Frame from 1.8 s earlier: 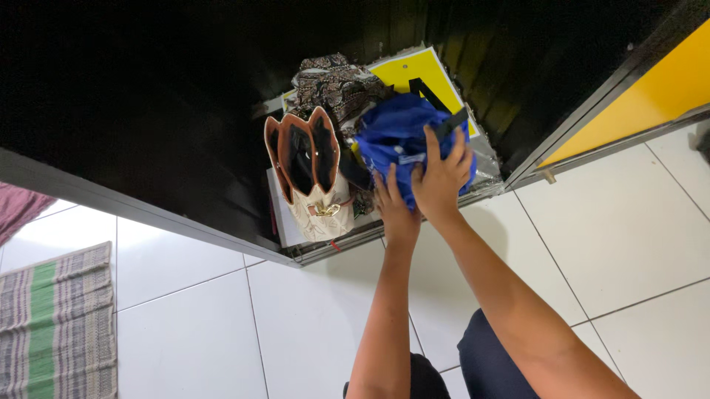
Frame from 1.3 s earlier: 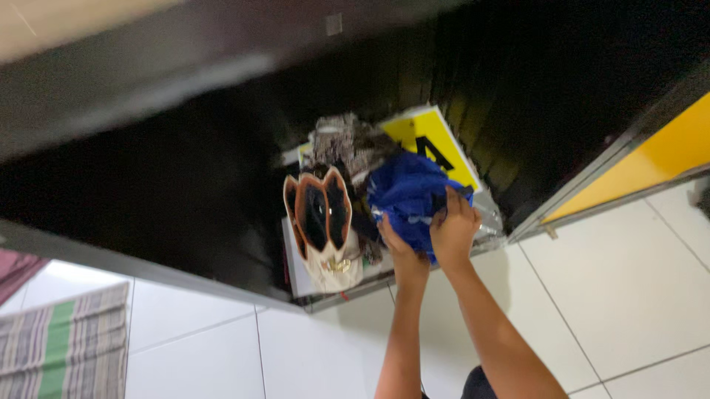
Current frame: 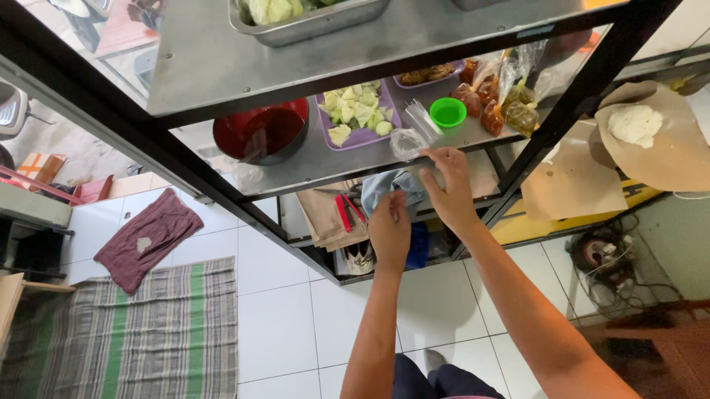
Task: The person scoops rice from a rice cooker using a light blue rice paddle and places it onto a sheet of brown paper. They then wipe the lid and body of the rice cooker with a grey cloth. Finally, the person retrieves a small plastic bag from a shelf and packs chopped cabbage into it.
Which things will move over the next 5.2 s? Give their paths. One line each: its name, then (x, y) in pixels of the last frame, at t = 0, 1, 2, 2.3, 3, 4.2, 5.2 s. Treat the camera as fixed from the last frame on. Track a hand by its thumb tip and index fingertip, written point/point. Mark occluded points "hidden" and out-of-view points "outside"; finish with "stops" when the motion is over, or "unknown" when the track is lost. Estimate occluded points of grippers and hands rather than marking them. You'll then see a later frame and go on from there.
small clear plastic bag: (407, 143) (365, 174) (389, 171) (378, 187) (350, 176) (353, 174) (378, 170)
purple tray of chopped cabbage: (357, 111) (377, 121) (376, 131) stops
handful of chopped cabbage: hidden hidden hidden hidden (371, 145) (372, 148) (382, 173)
left hand: (399, 204)/(401, 194) (363, 177)/(367, 179) (393, 186)/(386, 180) (368, 194)/(367, 192) (344, 187)/(350, 190) (354, 187)/(355, 192) (383, 188)/(373, 173)
right hand: (424, 171)/(422, 153) (393, 154)/(384, 143) (398, 183)/(396, 166) (400, 180)/(392, 170) (373, 158)/(365, 143) (385, 164)/(366, 146) (391, 176)/(385, 169)

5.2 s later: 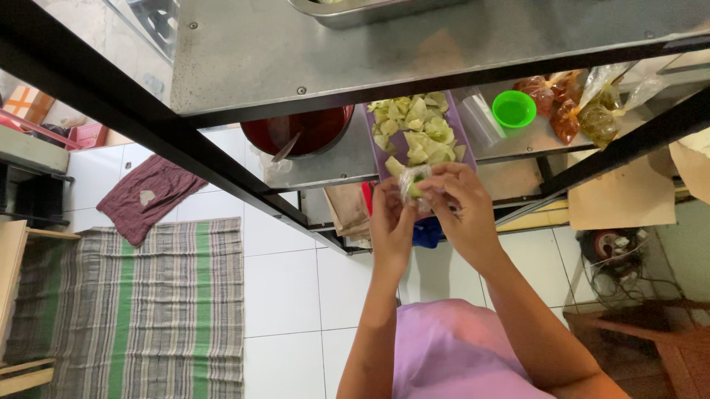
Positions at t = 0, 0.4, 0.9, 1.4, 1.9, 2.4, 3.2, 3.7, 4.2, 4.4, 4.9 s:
small clear plastic bag: (414, 184) (430, 197) (413, 193) (421, 192) (425, 194) (434, 211) (428, 219) (436, 151) (390, 148) stops
handful of chopped cabbage: (417, 187) (430, 196) (411, 190) (420, 189) hidden hidden hidden hidden hidden hidden hidden
cucumber slice: (459, 153) (459, 153) (445, 173) (451, 171) (434, 193) hidden hidden hidden hidden hidden hidden
left hand: (413, 199)/(403, 178) (427, 207)/(424, 186) (398, 200)/(399, 184) (410, 201)/(409, 184) (420, 207)/(415, 183) (440, 224)/(440, 195) (414, 208)/(414, 209) (400, 190)/(404, 169) (399, 186)/(382, 161) (391, 188)/(384, 167) (453, 254)/(462, 241)
right hand: (427, 191)/(422, 184) (440, 200)/(445, 191) (447, 180)/(456, 164) (456, 177)/(469, 164) (436, 203)/(444, 184) (444, 216)/(449, 207) (436, 210)/(432, 200) (447, 154)/(444, 139) (435, 177)/(438, 144) (452, 202)/(447, 171) outside

